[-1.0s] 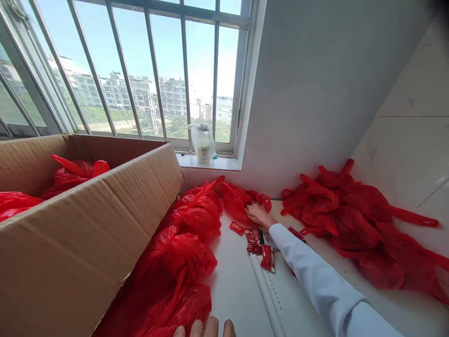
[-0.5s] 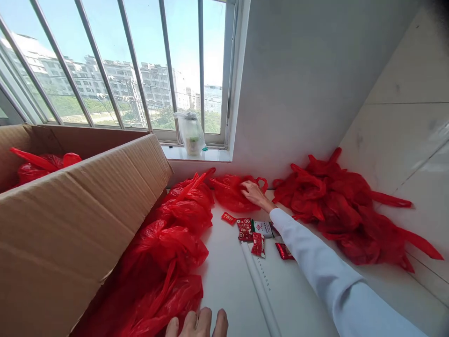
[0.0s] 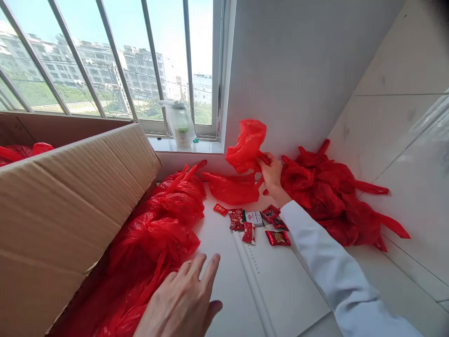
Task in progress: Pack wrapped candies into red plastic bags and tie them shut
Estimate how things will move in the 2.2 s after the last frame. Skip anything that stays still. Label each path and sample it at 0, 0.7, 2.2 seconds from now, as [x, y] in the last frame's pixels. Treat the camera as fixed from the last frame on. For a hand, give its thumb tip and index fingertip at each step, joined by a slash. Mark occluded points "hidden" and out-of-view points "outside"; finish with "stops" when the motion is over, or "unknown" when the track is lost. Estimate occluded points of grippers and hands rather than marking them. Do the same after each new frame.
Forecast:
red plastic bag: [248, 147] [245, 261] [217, 279]
right hand: [255, 160]/[252, 158] [254, 223]/[253, 219] [275, 232]/[262, 216]

